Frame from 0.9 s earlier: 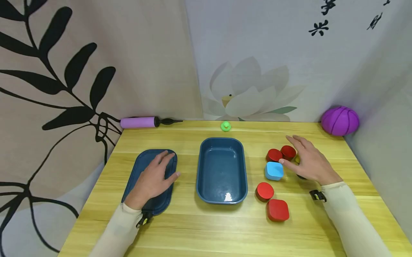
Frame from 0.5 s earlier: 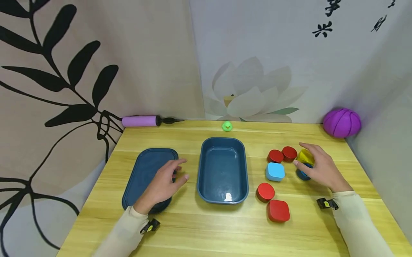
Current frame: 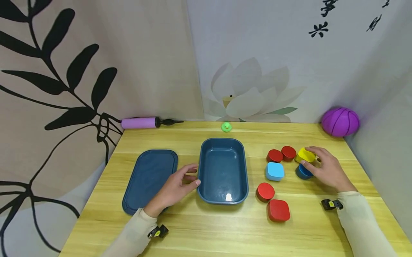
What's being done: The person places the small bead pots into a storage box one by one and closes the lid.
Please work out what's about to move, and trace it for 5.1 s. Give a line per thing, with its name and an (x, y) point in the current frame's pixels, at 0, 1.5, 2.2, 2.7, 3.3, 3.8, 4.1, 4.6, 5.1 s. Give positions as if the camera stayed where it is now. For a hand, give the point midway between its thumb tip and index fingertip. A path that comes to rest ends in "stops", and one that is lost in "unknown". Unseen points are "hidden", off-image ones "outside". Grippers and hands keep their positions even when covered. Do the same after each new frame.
yellow square bead pot: (305, 156) (297, 149) (263, 150) (237, 164) (216, 187) (211, 191) stops
right hand: (300, 155) (292, 147) (259, 149) (231, 163) (209, 186) (207, 190) (209, 187) (231, 163) (272, 148)

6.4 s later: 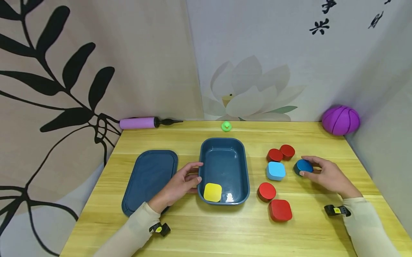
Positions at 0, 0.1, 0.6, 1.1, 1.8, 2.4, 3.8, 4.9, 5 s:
blue round bead pot: (303, 168) (304, 166) (291, 156) (264, 155) (238, 174) (229, 190) stops
right hand: (296, 164) (297, 163) (284, 153) (258, 154) (230, 174) (222, 192) (256, 157) (281, 149) (281, 149)

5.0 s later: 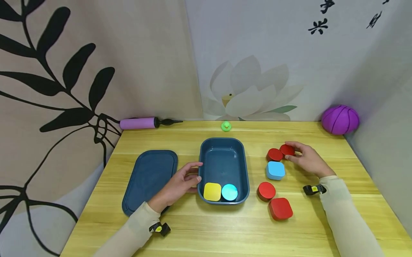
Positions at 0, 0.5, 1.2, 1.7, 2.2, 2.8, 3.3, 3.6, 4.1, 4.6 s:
red round bead pot: (286, 151) (283, 143) (244, 147) (222, 161) (214, 173) stops
right hand: (281, 149) (278, 141) (239, 148) (216, 161) (208, 174) (210, 172) (231, 152) (250, 143) (269, 148) (265, 152)

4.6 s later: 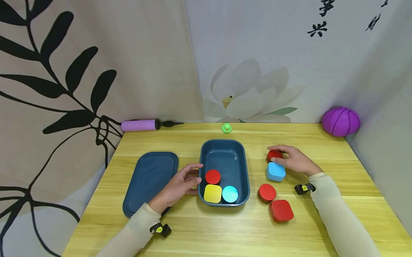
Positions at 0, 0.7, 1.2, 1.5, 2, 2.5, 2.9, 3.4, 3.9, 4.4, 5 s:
red round bead pot: (274, 156) (274, 150) (260, 149) (249, 152) (234, 164) (229, 175) (228, 178) stops
right hand: (266, 154) (265, 149) (252, 149) (240, 153) (226, 165) (220, 178) (220, 180) (229, 171) (253, 168) (268, 190) (273, 206)

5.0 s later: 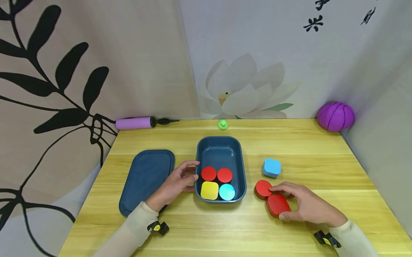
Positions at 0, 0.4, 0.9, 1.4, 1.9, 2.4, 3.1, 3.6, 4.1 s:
red square bead pot: (278, 205) (275, 192) (274, 178) (254, 161) (234, 153) (214, 154) (207, 160) stops
right hand: (269, 202) (267, 191) (267, 178) (248, 160) (227, 153) (207, 154) (203, 161) (207, 157) (232, 153)

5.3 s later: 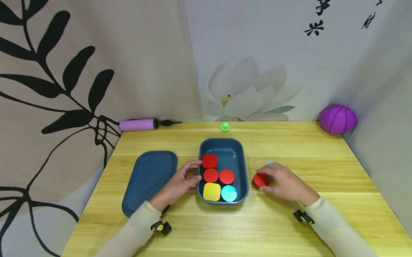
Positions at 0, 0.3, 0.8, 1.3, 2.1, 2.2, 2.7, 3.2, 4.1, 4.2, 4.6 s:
red round bead pot: (261, 181) (262, 179) (257, 166) (245, 156) (224, 160) stops
right hand: (255, 180) (254, 180) (249, 166) (237, 157) (217, 162) (216, 164) (216, 164) (222, 160) (256, 158) (259, 160) (265, 166)

